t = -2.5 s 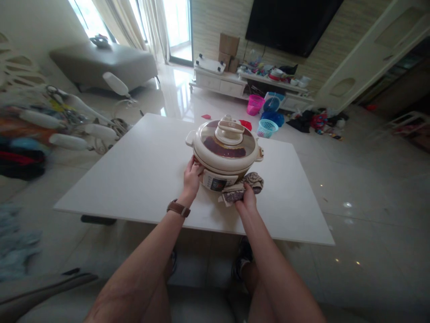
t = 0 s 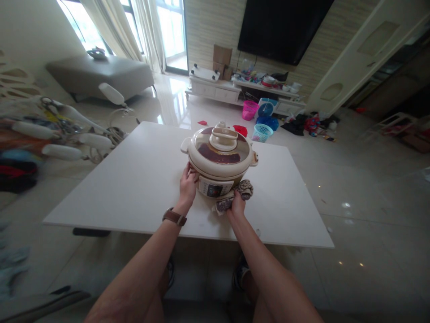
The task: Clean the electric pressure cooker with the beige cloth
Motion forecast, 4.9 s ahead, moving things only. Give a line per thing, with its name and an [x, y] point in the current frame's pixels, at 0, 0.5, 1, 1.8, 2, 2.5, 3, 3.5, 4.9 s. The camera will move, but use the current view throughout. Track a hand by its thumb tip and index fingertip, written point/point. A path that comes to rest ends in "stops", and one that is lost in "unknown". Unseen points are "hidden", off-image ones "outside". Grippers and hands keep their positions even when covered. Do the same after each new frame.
cream electric pressure cooker: [219, 161] [219, 161] [219, 161] [219, 161] [219, 161] [219, 161] [219, 160] [219, 161] [207, 159]
beige patterned cloth: [236, 195] [236, 195] [235, 195] [235, 195] [235, 195] [235, 195] [236, 194] [237, 194] [229, 159]
right hand: [235, 190]/[235, 190] [234, 190]/[236, 190] [234, 190]/[235, 189] [235, 190]/[235, 190] [235, 190]/[235, 190] [234, 191]/[234, 190] [235, 190]/[235, 190] [236, 190]/[236, 190] [228, 181]/[221, 164]

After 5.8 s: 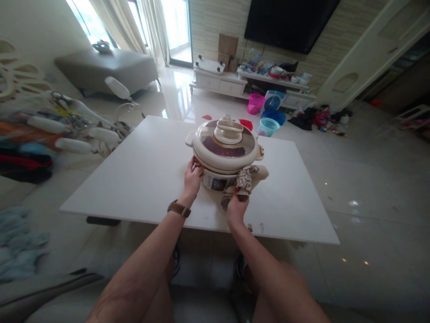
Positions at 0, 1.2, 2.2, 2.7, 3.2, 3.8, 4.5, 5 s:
beige patterned cloth: [245, 182] [251, 179] [266, 159] [263, 170] [261, 183] [243, 193] [239, 192] [240, 219]
left hand: [202, 167]/[199, 155] [203, 166]/[199, 155] [229, 191]/[205, 175] [234, 193]/[207, 175] [216, 181]/[201, 159] [204, 172]/[201, 160] [205, 172]/[206, 168] [228, 189]/[238, 194]
right hand: [237, 185]/[240, 184] [247, 177]/[249, 175] [265, 148]/[266, 147] unknown

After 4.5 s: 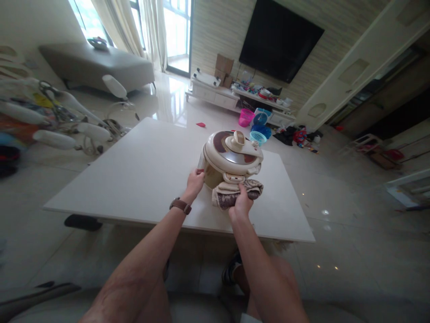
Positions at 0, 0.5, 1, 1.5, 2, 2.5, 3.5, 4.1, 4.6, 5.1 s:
cream electric pressure cooker: [231, 160] [232, 160] [232, 160] [235, 159] [240, 158] stops
beige patterned cloth: [236, 193] [238, 216] [222, 181] [208, 149] [216, 148] [207, 149] [210, 171] [199, 173] [202, 177] [201, 177]
left hand: [205, 174]/[206, 171] [228, 189]/[236, 194] unknown

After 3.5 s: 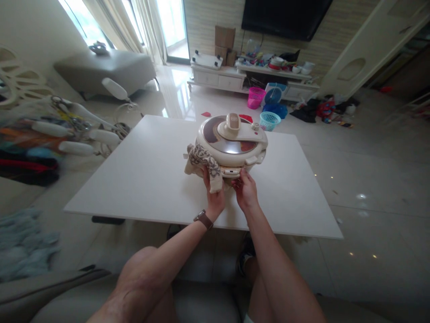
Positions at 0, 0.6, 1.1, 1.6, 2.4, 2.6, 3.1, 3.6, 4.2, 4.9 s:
beige patterned cloth: [204, 166] [196, 168] [200, 172] [199, 172] [197, 171] [202, 175] [216, 184] hidden hidden hidden
left hand: [222, 179]/[207, 166] [206, 169]/[201, 165] [210, 173]/[206, 169] unknown

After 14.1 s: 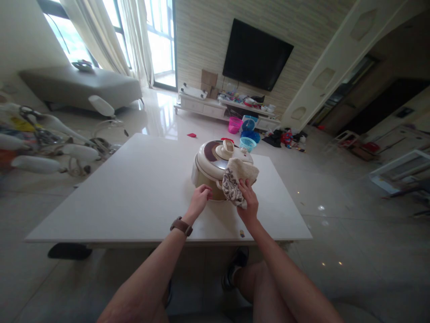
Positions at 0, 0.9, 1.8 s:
beige patterned cloth: [238, 180] [244, 190] [250, 187]
left hand: [209, 192]/[211, 192] [203, 187]/[205, 187] [194, 180]/[196, 181]
right hand: [235, 198]/[234, 185] [240, 188]/[239, 187] [249, 184]/[251, 183]

